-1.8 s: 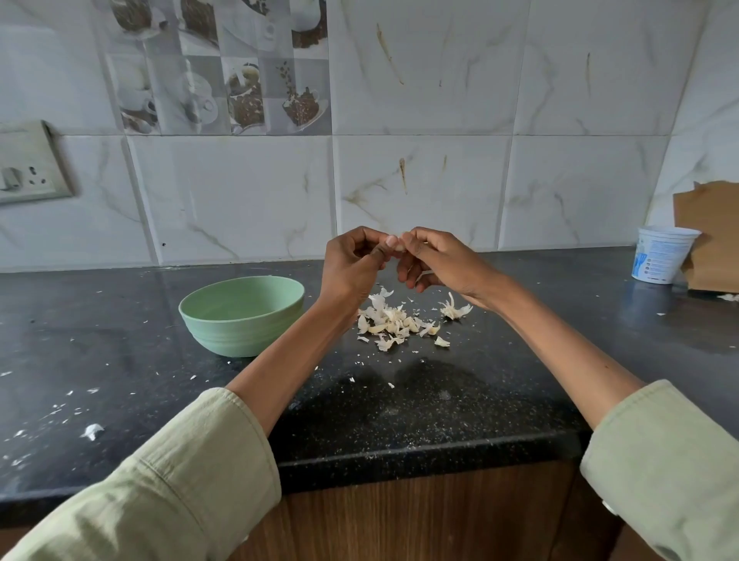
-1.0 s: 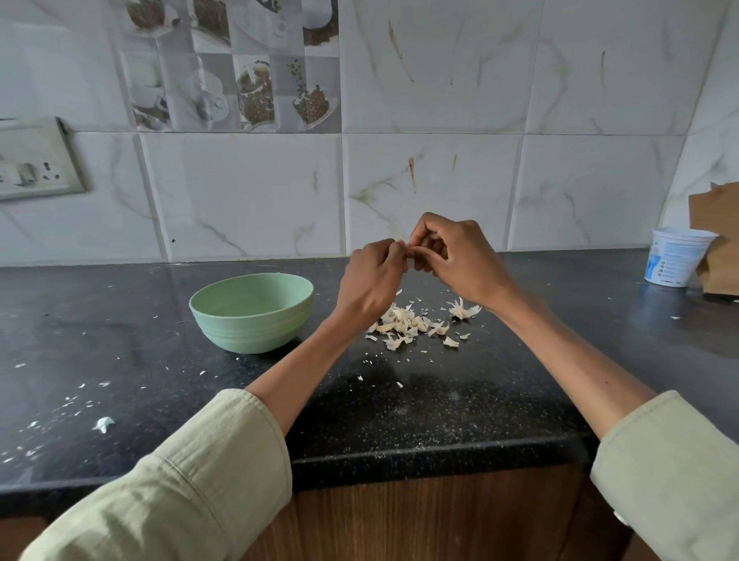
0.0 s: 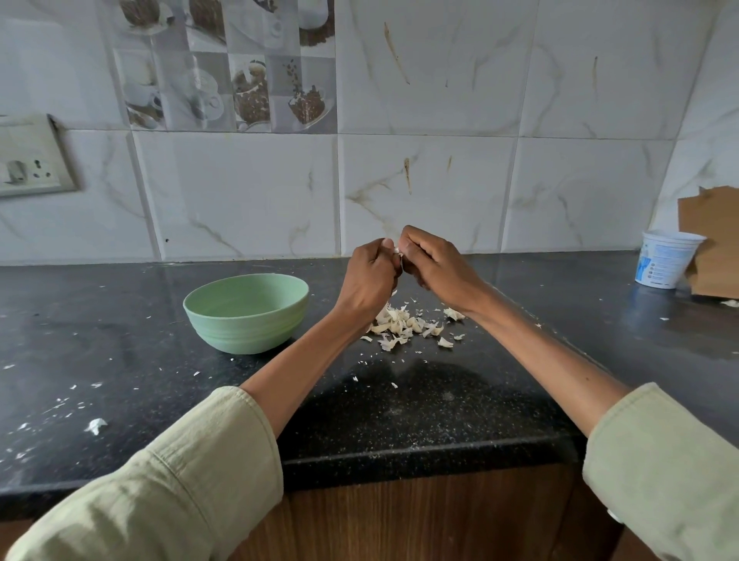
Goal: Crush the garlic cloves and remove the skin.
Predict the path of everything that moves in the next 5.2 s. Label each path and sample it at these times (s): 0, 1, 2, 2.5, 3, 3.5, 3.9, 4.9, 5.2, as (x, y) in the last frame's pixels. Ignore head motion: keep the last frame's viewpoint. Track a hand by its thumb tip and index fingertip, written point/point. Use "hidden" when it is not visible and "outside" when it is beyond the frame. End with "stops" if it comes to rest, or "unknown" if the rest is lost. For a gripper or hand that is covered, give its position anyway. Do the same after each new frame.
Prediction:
left hand: (383, 243)/(395, 268) (397, 269)/(407, 275) (396, 249)/(399, 253) (408, 245)/(400, 265) (397, 252)/(396, 251) (298, 255)/(295, 270) (317, 240)/(312, 265) (398, 270)/(407, 278) (388, 289)/(397, 279)
right hand: (400, 241)/(412, 263) (408, 251)/(406, 247) (402, 250)/(405, 255) (414, 243)/(415, 248) (408, 256)/(408, 270) (398, 301)/(405, 299) (378, 327)/(379, 320) (411, 272)/(411, 264) (418, 299)/(421, 294)

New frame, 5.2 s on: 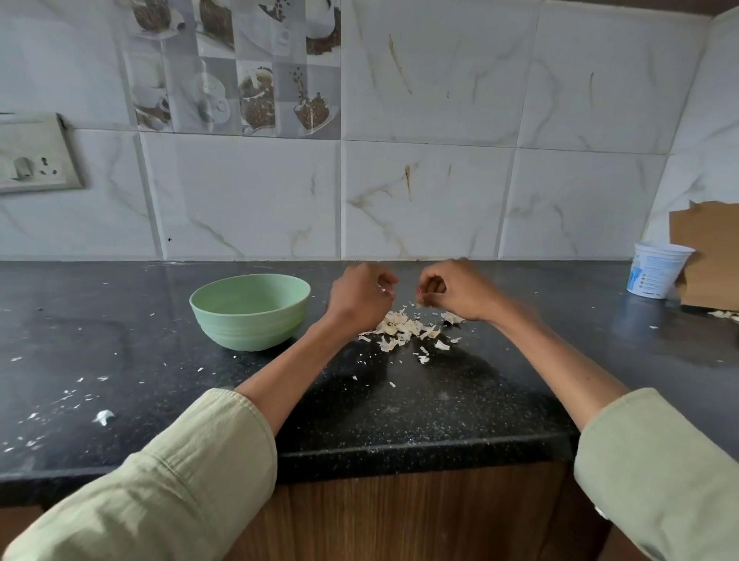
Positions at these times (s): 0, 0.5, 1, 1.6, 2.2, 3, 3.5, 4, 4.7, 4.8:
left hand: (387, 292)/(396, 283) (380, 289)/(395, 285) (399, 265)/(396, 262) (394, 270)/(391, 271) (396, 273)/(394, 273) (392, 269)/(390, 269) (392, 268)/(391, 267) (383, 262)/(385, 263) (388, 263)/(391, 265) (391, 264)/(395, 267)
right hand: (417, 303)/(420, 298) (416, 306)/(415, 304) (405, 270)/(408, 263) (399, 267)/(402, 259) (401, 267)/(405, 267) (400, 265)/(403, 262) (402, 263)/(405, 263) (399, 270)/(403, 269) stops

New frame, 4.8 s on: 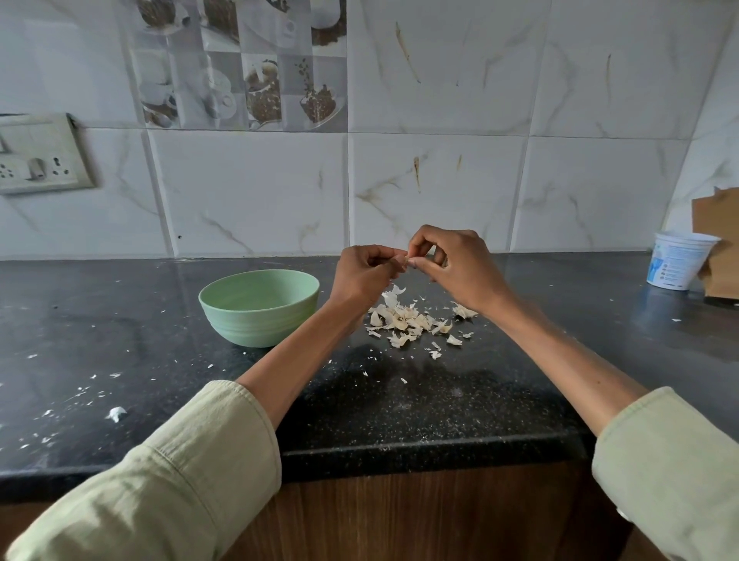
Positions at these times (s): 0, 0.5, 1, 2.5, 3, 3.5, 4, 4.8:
small garlic clove: (406, 257) (401, 255) (407, 253) (398, 252) (398, 247) (413, 249) (428, 236) (405, 241)
left hand: (400, 258)/(404, 261) (400, 260)/(400, 258) (401, 263)/(406, 262) (390, 253)/(393, 253) (398, 247)/(408, 277) (406, 235)/(410, 267) (421, 274)/(420, 287) (400, 246)/(400, 244)
right hand: (408, 264)/(412, 257) (405, 274)/(407, 269) (410, 255)/(413, 247) (402, 258)/(412, 251) (399, 249)/(417, 262) (413, 229)/(422, 264) (433, 219)/(435, 259) (409, 244)/(406, 259)

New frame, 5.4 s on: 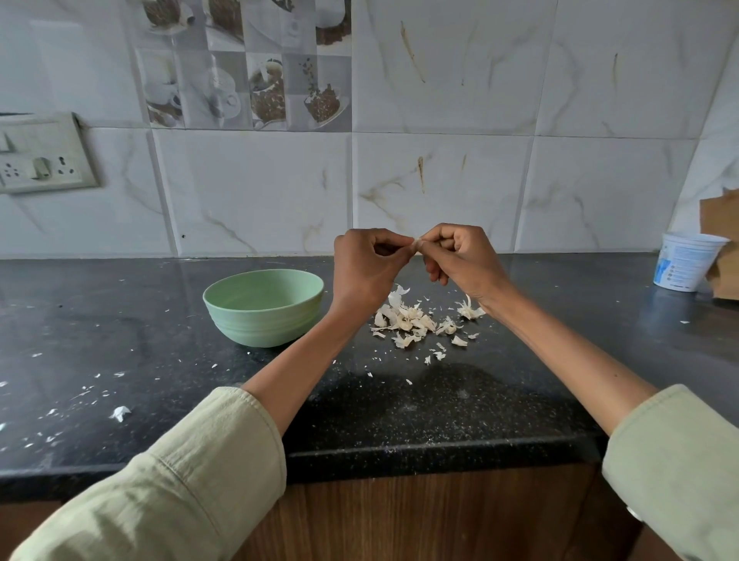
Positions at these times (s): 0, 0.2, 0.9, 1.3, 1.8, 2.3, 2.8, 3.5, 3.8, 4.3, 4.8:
left hand: (412, 246)/(409, 245) (412, 251)/(410, 249) (410, 254)/(408, 252) (412, 255)/(412, 255) (416, 253)/(410, 254) (412, 253)/(408, 256) (413, 244)/(415, 252) (396, 248)/(402, 255) (329, 222)/(323, 242) (332, 246)/(328, 263) (396, 294)/(405, 296)
right hand: (419, 244)/(418, 253) (420, 246)/(419, 256) (419, 248)/(418, 257) (421, 250)/(420, 261) (422, 250)/(421, 259) (424, 248)/(422, 257) (433, 239)/(426, 254) (424, 264)/(422, 265) (415, 274)/(426, 292) (412, 310)/(411, 307) (414, 303)/(420, 301)

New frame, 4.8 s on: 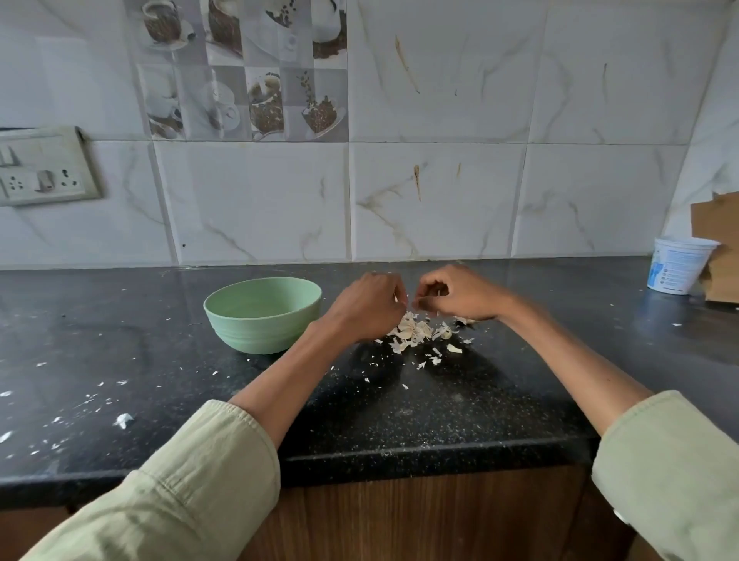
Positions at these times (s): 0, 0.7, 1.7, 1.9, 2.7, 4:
left hand: (393, 301)/(402, 303) (381, 278)/(395, 287) (387, 279)/(398, 282) (386, 270)/(398, 276) (424, 287)/(417, 277) (402, 279)/(409, 286)
right hand: (410, 309)/(416, 307) (401, 331)/(398, 324) (409, 323)/(404, 317) (413, 281)/(410, 280) (418, 275)/(422, 274) (425, 319)/(425, 314)

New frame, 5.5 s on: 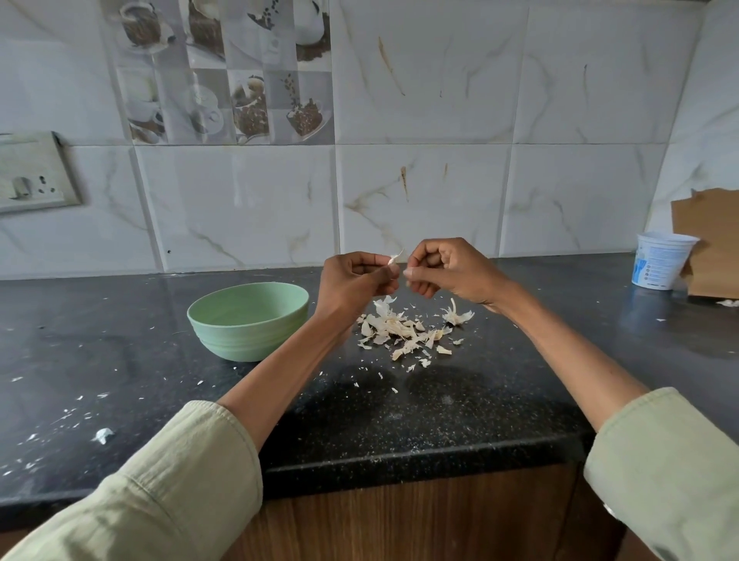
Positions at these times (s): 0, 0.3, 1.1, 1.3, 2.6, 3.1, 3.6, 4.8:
small garlic clove: hidden hidden hidden (420, 312) (399, 266) (401, 260) (394, 265) (391, 267)
left hand: (397, 270)/(389, 269) (403, 289)/(399, 285) (393, 295)/(391, 279) (390, 296)/(397, 286) (397, 267)/(391, 265) (396, 264)/(393, 262) (390, 268)/(393, 268) (388, 273)/(389, 264)
right hand: (407, 273)/(411, 274) (408, 311)/(415, 311) (421, 312)/(424, 310) (421, 315)/(421, 309) (403, 271)/(405, 262) (398, 263)/(408, 252) (399, 264)/(400, 259) (393, 270)/(405, 259)

